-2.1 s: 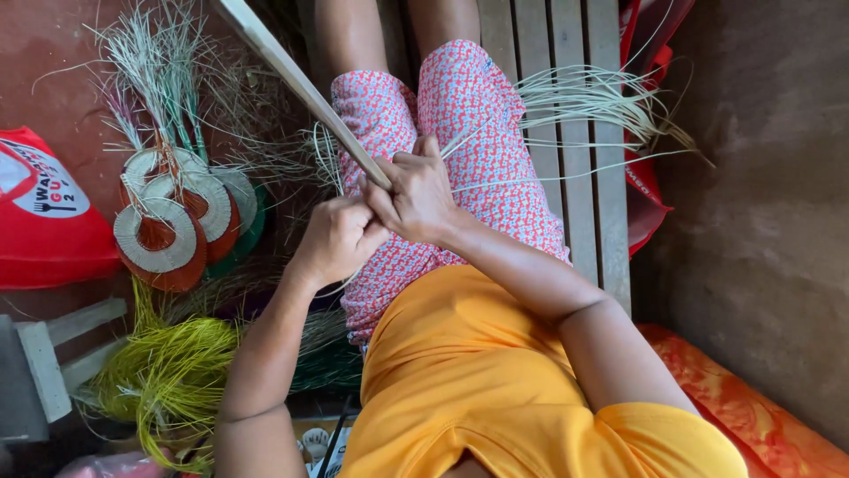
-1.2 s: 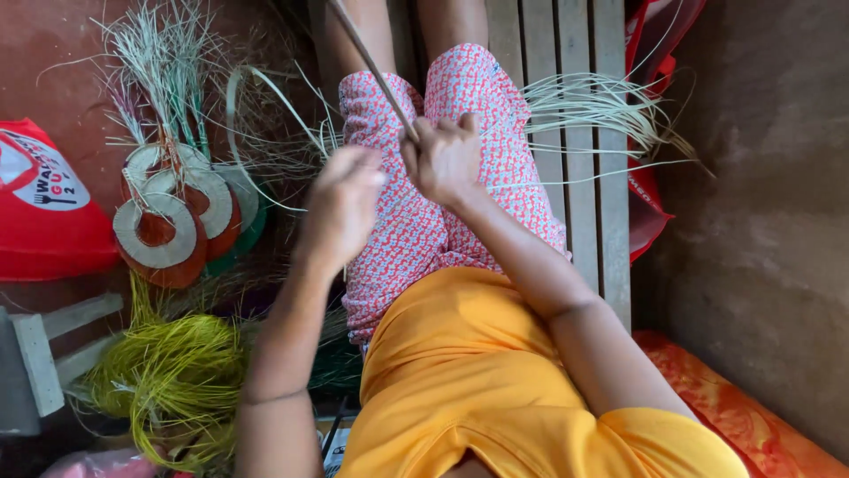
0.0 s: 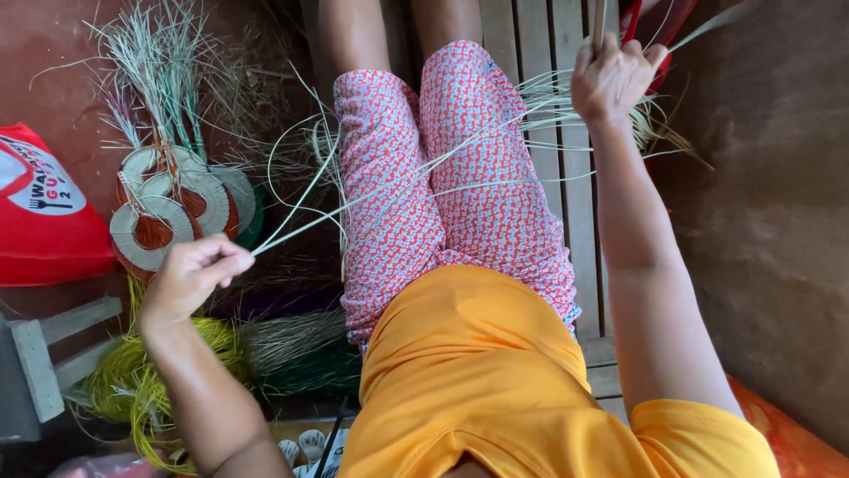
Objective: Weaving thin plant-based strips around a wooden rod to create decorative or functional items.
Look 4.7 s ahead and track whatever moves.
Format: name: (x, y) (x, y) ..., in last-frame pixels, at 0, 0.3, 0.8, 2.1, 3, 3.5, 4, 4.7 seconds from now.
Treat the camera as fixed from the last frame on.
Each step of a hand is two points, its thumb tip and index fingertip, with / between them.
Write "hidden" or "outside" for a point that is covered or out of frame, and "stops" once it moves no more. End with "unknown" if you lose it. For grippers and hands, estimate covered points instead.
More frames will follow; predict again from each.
flat wooden stick: (601, 27) (414, 63) (413, 55) (426, 41) (331, 144) (640, 24) (492, 78) (322, 149)
bunch of pale plant strips: (405, 179) (384, 189) (403, 185) (434, 161) (391, 194) (94, 148) (352, 204) (389, 196)
left hand: (249, 259)/(254, 259) (367, 200)/(366, 200) (381, 219)/(376, 228) (419, 182)/(419, 183) (380, 206)/(387, 208) (147, 232)/(130, 237) (359, 235)/(361, 243) (412, 217)/(409, 229)
right hand: (590, 38)/(591, 51) (430, 127)/(423, 130) (422, 100)/(425, 96) (447, 86)/(446, 81) (389, 167)/(377, 153) (624, 0)/outside (470, 107)/(465, 139) (393, 199)/(403, 194)

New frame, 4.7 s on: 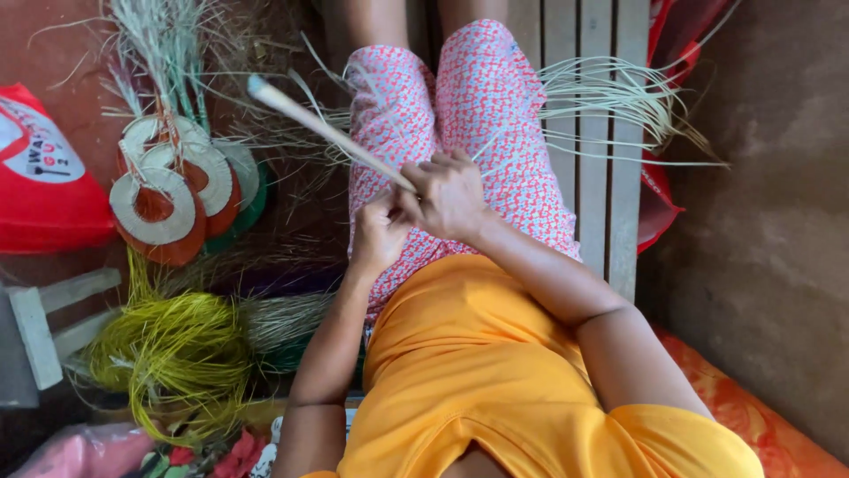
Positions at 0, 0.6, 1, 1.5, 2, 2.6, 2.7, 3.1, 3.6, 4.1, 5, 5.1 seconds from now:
flat wooden stick: (332, 135) (408, 64) (612, 21) (378, 55) (367, 57) (706, 2) (586, 13) (371, 50) (561, 7) (390, 28) outside (621, 1)
bunch of pale plant strips: (398, 186) (439, 199) (433, 179) (427, 181) (419, 179) (403, 173) (414, 163) (398, 157) (367, 150) (286, 167) (428, 159) (428, 158)
left hand: (421, 209)/(417, 221) (432, 221)/(416, 240) (327, 245)/(324, 250) (437, 200)/(427, 189) (420, 199)/(415, 212) (315, 228)/(316, 233) (363, 209)/(360, 216) (415, 187)/(412, 187) (157, 239)/(168, 248) (364, 136)/(367, 114) (305, 237)/(309, 232) (290, 237)/(295, 232)
right hand: (402, 190)/(413, 185) (451, 130)/(464, 136) (594, 51)/(593, 65) (418, 132)/(434, 146) (420, 138)/(433, 150) (668, 32)/(667, 36) (563, 76)/(564, 78) (401, 138)/(409, 151) (546, 45)/(546, 58) (426, 93)/(431, 96) (598, 15)/(600, 33) (609, 13)/(615, 31)

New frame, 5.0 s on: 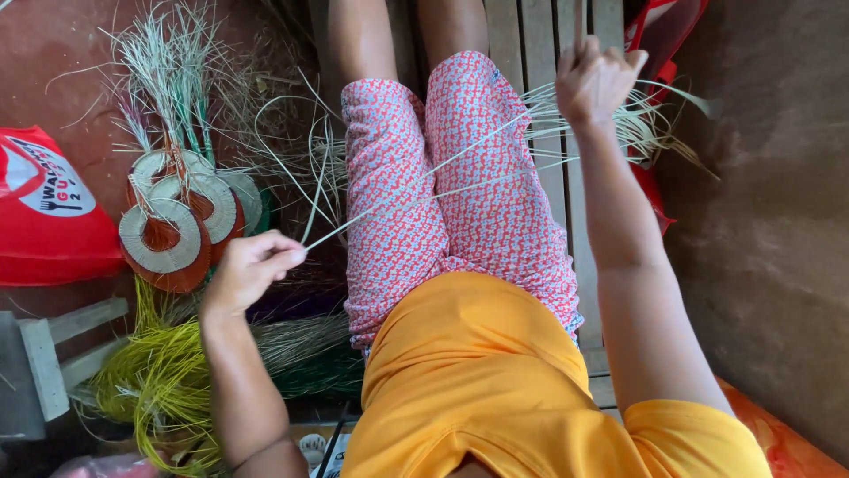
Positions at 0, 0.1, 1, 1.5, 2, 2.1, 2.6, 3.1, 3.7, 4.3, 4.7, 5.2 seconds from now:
flat wooden stick: (581, 24) (595, 26) (342, 82) (549, 30) (685, 14) (649, 20) (409, 144) (575, 62) (433, 80) (621, 37) (402, 87) (382, 91)
bunch of pale plant strips: (418, 179) (418, 178) (392, 190) (416, 197) (245, 166) (204, 213) (430, 197) (468, 165) (432, 198) (348, 209) (421, 181) (409, 192)
left hand: (300, 257)/(304, 253) (286, 258)/(291, 253) (399, 202)/(401, 207) (314, 281)/(308, 280) (7, 317)/(18, 309) (16, 284)/(5, 276) (413, 199)/(415, 204) (401, 199)/(399, 198) (417, 220)/(416, 225) (336, 234)/(311, 213) (420, 186)/(422, 193) (415, 196)/(413, 202)
right hand: (574, 40)/(577, 56) (585, 38)/(592, 53) (389, 157)/(405, 168) (545, 63)/(548, 73) (663, 37)/(657, 50) (619, 56)/(610, 65) (455, 196)/(462, 193) (560, 100)/(566, 101) (441, 137)/(450, 141) (596, 69)/(597, 77) (417, 148)/(430, 159) (406, 152)/(420, 163)

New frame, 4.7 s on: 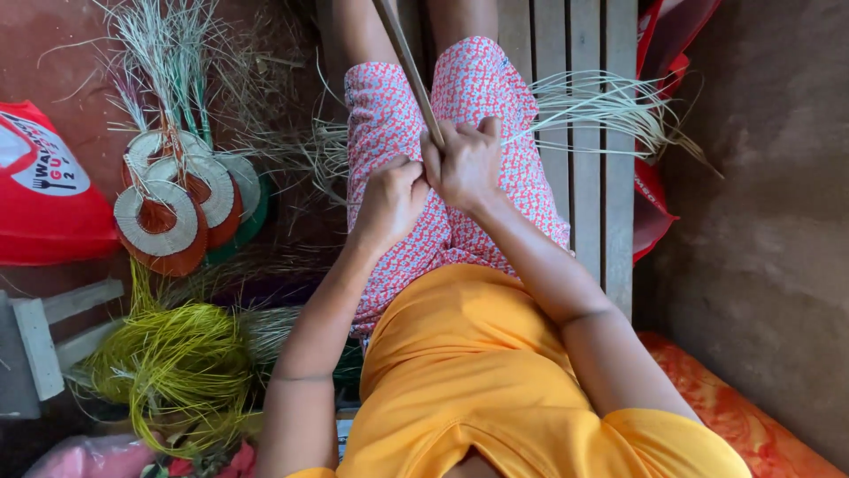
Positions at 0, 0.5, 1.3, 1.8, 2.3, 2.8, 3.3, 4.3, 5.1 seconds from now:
flat wooden stick: (411, 73) (391, 75) (453, 65) (468, 53) (479, 53) (443, 59) (605, 38) (528, 21) (349, 60)
bunch of pale plant strips: (427, 170) (415, 181) (400, 182) (418, 185) (369, 152) (429, 175) (418, 176) (344, 71) (251, 116)
left hand: (426, 176)/(428, 183) (420, 185)/(419, 192) (375, 207)/(372, 208) (382, 230)/(378, 232) (324, 172)/(310, 137) (412, 197)/(405, 207) (252, 247)/(243, 259) unknown
right hand: (424, 137)/(437, 148) (413, 140)/(427, 152) (454, 133)/(447, 133) (463, 94)/(463, 92) (485, 95)/(487, 102) (449, 110)/(454, 118) (593, 68)/(591, 85) (494, 104)/(490, 102) (323, 122)/(339, 127)

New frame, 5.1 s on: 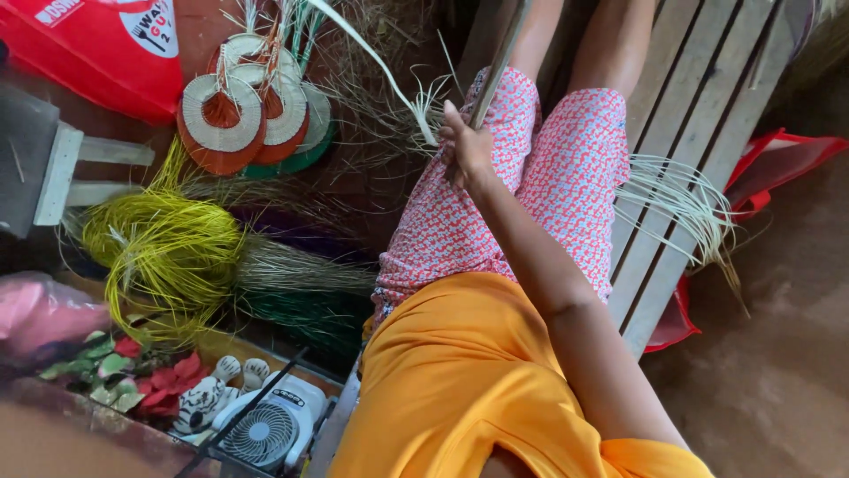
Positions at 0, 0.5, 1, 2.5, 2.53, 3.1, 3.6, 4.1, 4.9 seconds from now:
flat wooden stick: (496, 69) (475, 77) (597, 66) outside (845, 129) (653, 131) (826, 255) outside outside
bunch of pale plant strips: (385, 73) (404, 64) (490, 45) (394, 47) (396, 51) (650, 113) (661, 204) (697, 234) (706, 222)
right hand: (446, 110)/(451, 121) (438, 128)/(431, 140) (558, 119)/(554, 130) (729, 147)/(713, 154) (721, 153)/(707, 158) (610, 177)/(611, 172) (734, 231)/(730, 225) outside (780, 226)/(775, 219)

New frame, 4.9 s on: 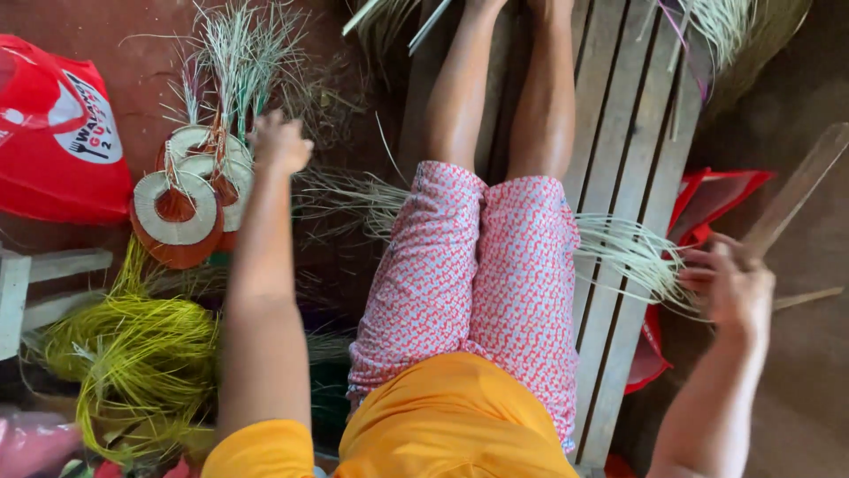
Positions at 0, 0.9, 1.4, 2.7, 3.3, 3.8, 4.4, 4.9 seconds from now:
flat wooden stick: (793, 197) (549, 191) (546, 195) (529, 233) (508, 243) (523, 246) (514, 247) (472, 221)
bunch of pale plant strips: hidden (394, 11) (393, 17) (421, 187) (447, 180) (463, 195) (488, 190) (493, 161)
left hand: (307, 141)/(294, 123) (386, 72)/(404, 41) (397, 53)/(402, 39) (415, 105)/(429, 81) (433, 220)/(438, 214) (469, 249)/(463, 253) (482, 253)/(483, 248) (452, 304)/(446, 301)
right hand: (725, 249)/(720, 240) (547, 212)/(522, 209) (544, 211)/(519, 207) (493, 264)/(474, 256) (469, 273)/(456, 278) (469, 295)/(466, 284) (476, 294)/(469, 286) (458, 287)/(461, 293)

